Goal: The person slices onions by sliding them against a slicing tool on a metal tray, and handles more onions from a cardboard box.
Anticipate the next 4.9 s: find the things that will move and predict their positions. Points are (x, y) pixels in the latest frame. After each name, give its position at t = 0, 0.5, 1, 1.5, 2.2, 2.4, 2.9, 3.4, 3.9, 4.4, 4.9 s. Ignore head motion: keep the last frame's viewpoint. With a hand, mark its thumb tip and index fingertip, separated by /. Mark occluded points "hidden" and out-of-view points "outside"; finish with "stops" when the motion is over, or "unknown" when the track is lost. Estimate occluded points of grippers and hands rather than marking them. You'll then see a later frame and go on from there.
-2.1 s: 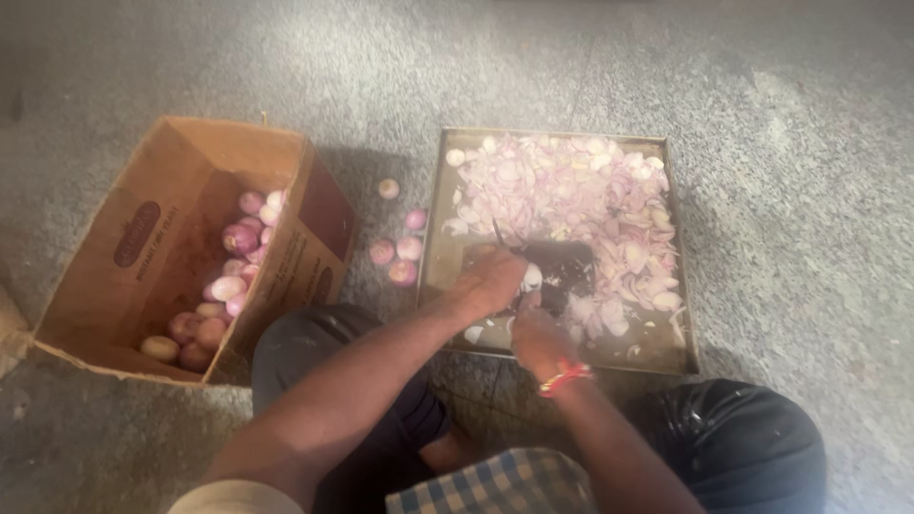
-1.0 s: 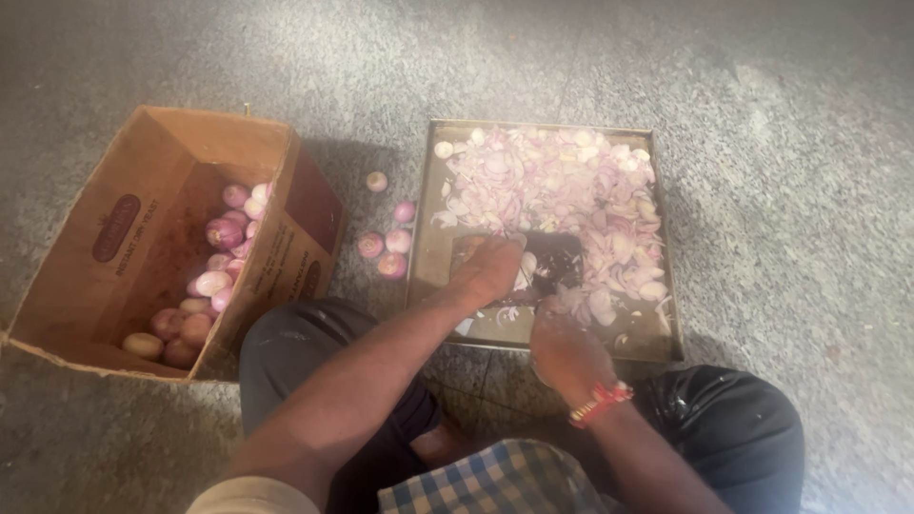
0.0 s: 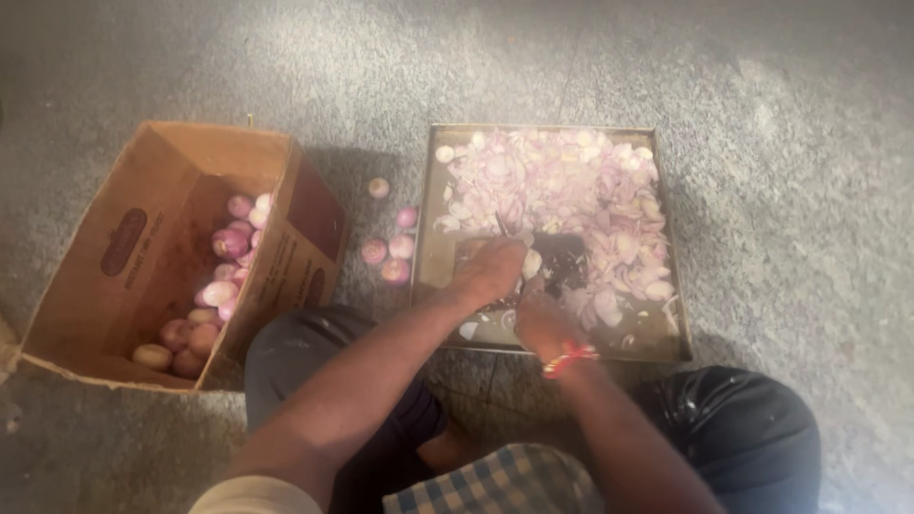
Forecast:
dark-bladed knife: (513, 254) (509, 252) (513, 262) (517, 265) (514, 259) (522, 271) (522, 264) (587, 259) (526, 295) (512, 298) (525, 278)
peeled pink onion: (401, 247) (401, 247) (401, 247) (401, 247) (401, 247) (401, 247) (401, 247) (401, 247) (401, 247) (450, 263) (504, 281)
left hand: (516, 256)/(518, 261) (520, 247)/(519, 251) (513, 250)/(514, 250) (509, 253)/(510, 258) (514, 257)/(516, 260) (513, 257)/(516, 261) (516, 283)/(516, 272) (485, 319)/(503, 234) (407, 222)/(403, 224) (409, 232)/(393, 220) (501, 281)/(501, 269)
right hand: (530, 313)/(539, 294) (516, 314)/(524, 295) (524, 317)/(537, 286) (532, 329)/(544, 308) (531, 310)/(542, 286) (534, 315)/(540, 309) (537, 311)/(546, 295) (603, 307)/(610, 280) (536, 359)/(554, 320) (529, 367)/(544, 328) (534, 349)/(543, 310)

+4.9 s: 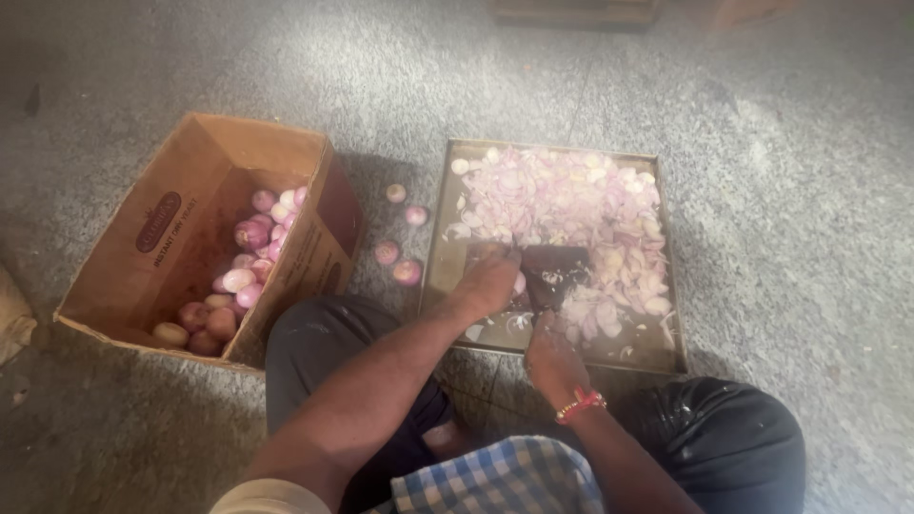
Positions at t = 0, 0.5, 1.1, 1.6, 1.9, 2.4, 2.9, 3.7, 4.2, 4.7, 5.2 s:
dark-bladed knife: (534, 283) (518, 268) (518, 269) (515, 269) (516, 272) (548, 292) (527, 259) (525, 269) stops
peeled pink onion: (516, 283) (516, 276) (522, 274) (523, 279) (522, 278) (529, 275) (531, 272) stops
left hand: (511, 284)/(512, 273) (516, 280)/(517, 281) (521, 281)/(523, 281) (515, 279)/(518, 277) (516, 280)/(521, 274) (522, 267)/(522, 268) (527, 261)/(527, 268) (523, 258)/(524, 263) stops
right hand: (540, 351)/(550, 314) (533, 320)/(538, 311) (536, 327)/(551, 296) (525, 321)/(536, 300) (518, 335)/(533, 319) (562, 334)/(562, 321) (542, 299)/(548, 289) (537, 318)/(552, 290) (534, 315)/(549, 290) (528, 327)/(533, 322) (533, 320)/(550, 287)

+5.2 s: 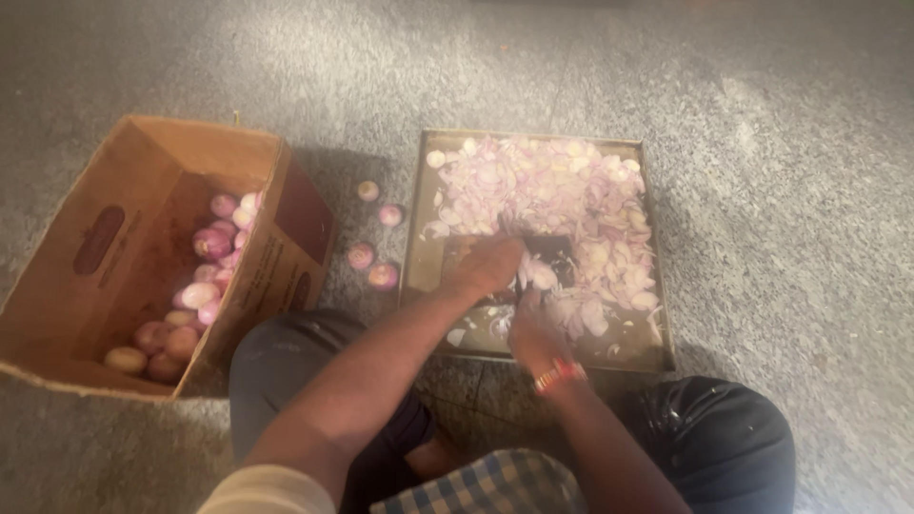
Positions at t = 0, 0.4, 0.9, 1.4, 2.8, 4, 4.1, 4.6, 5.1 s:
dark-bladed knife: (516, 268) (514, 263) (513, 253) (514, 269) (527, 285) (506, 274) (493, 258) (495, 260) (502, 254)
peeled pink onion: (390, 214) (390, 214) (390, 214) (390, 214) (487, 258) (507, 275) (504, 275) (508, 271) (512, 263)
left hand: (514, 253)/(517, 255) (514, 257)/(514, 261) (512, 255)/(514, 257) (509, 238)/(505, 241) (488, 268)/(491, 251) (501, 267)/(501, 271) stops
right hand: (522, 317)/(537, 282) (528, 304)/(537, 286) (520, 313)/(537, 284) (535, 324)/(548, 300) (525, 346)/(548, 310) (513, 316)/(520, 300) (506, 307)/(515, 290) (506, 314)/(515, 295) (508, 326)/(521, 305)

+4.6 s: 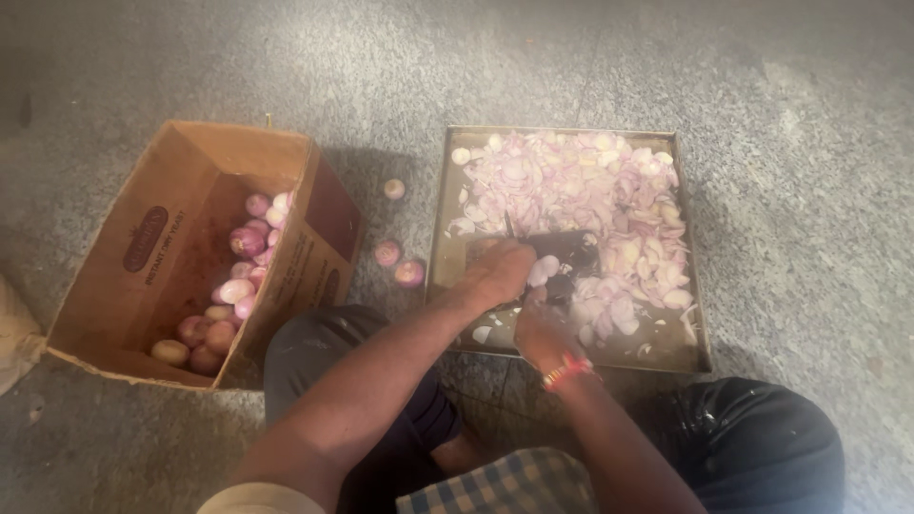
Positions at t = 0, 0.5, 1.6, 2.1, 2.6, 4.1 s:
dark-bladed knife: (520, 257) (527, 251) (540, 277) (527, 266) (528, 252) (528, 261)
left hand: (527, 269)/(525, 270) (527, 269)/(529, 266) (529, 256)/(533, 259) (528, 254)/(531, 258) (531, 250)/(530, 255) (527, 268)/(529, 263)
right hand: (531, 312)/(541, 293) (533, 324)/(546, 302) (545, 309)/(556, 284) stops

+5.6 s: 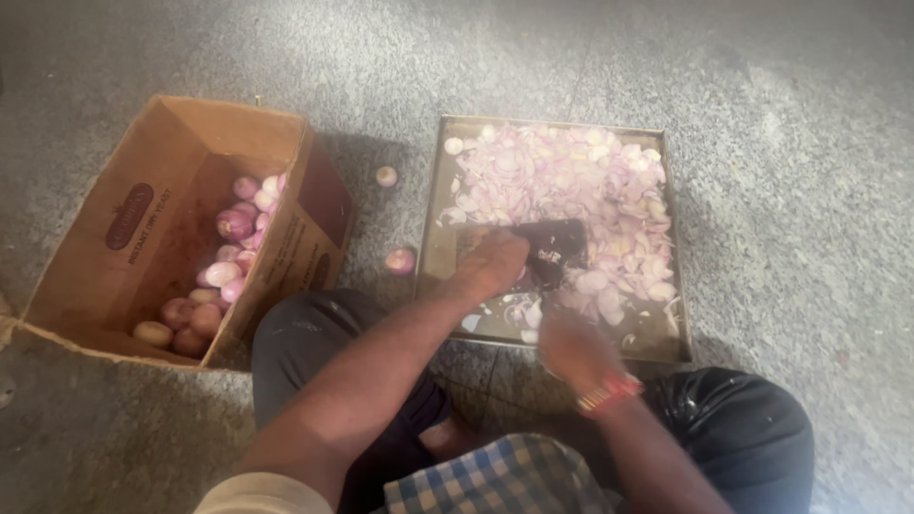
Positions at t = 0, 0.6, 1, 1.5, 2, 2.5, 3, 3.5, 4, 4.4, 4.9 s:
dark-bladed knife: (536, 277) (524, 259) (511, 248) (509, 244) (532, 248) (520, 244) (533, 261) (529, 254) (520, 251) (529, 264) (518, 244)
peeled pink onion: (518, 260) (526, 255) (523, 261) (523, 258) (521, 257) (527, 248) (532, 247) (529, 241) (533, 245) stops
left hand: (518, 265)/(517, 263) (518, 263)/(522, 262) (519, 262)/(519, 257) (518, 261)/(518, 256) (520, 254)/(517, 250) (520, 242)/(521, 238) (521, 239)/(523, 243) (523, 237)/(524, 243) (523, 234)/(525, 240) (527, 237)/(529, 242) (520, 245)/(526, 241)
right hand: (551, 321)/(558, 297) (536, 313)/(546, 295) (526, 302)/(533, 287) (519, 301)/(532, 283) (545, 307)/(553, 288) (540, 292)/(550, 273) (538, 294)/(548, 266) (536, 292)/(551, 265) (534, 293)/(544, 266) (543, 291)/(555, 264) (534, 295)/(541, 277)

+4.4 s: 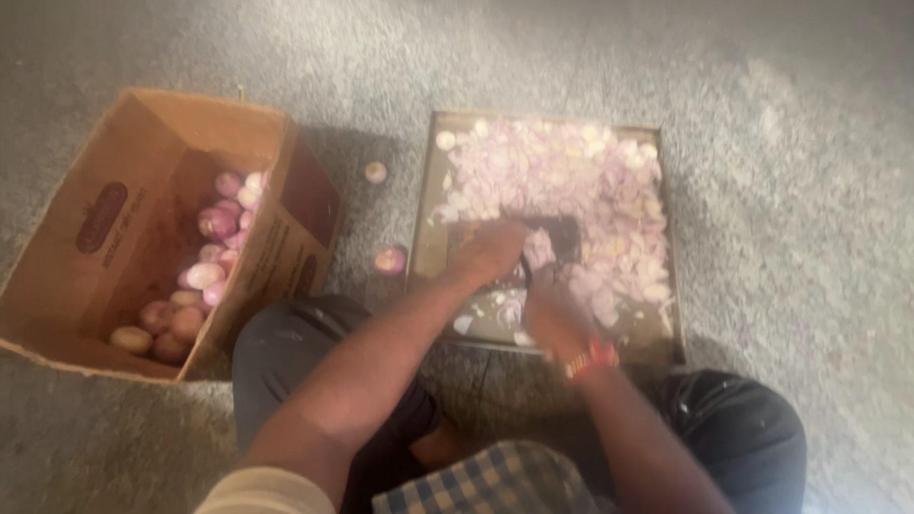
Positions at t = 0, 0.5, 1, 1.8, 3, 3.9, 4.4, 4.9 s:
dark-bladed knife: (523, 261) (512, 241) (525, 260) (572, 241) (531, 269) (509, 233) (528, 250) (517, 238)
small pale onion: (376, 171) (376, 171) (376, 171) (401, 154) (518, 252) (524, 240) (525, 249) (530, 239)
left hand: (521, 235)/(522, 239) (514, 243)/(519, 239) (521, 234)/(527, 231) (414, 176)/(407, 155) (515, 247)/(517, 248) (516, 239)/(517, 241) stops
right hand: (536, 289)/(549, 261) (528, 294)/(535, 274) (529, 290)/(539, 269) (586, 305)/(597, 282) (542, 310)/(548, 292) (516, 294)/(531, 268) (536, 308)/(546, 290) (536, 282)/(540, 274)

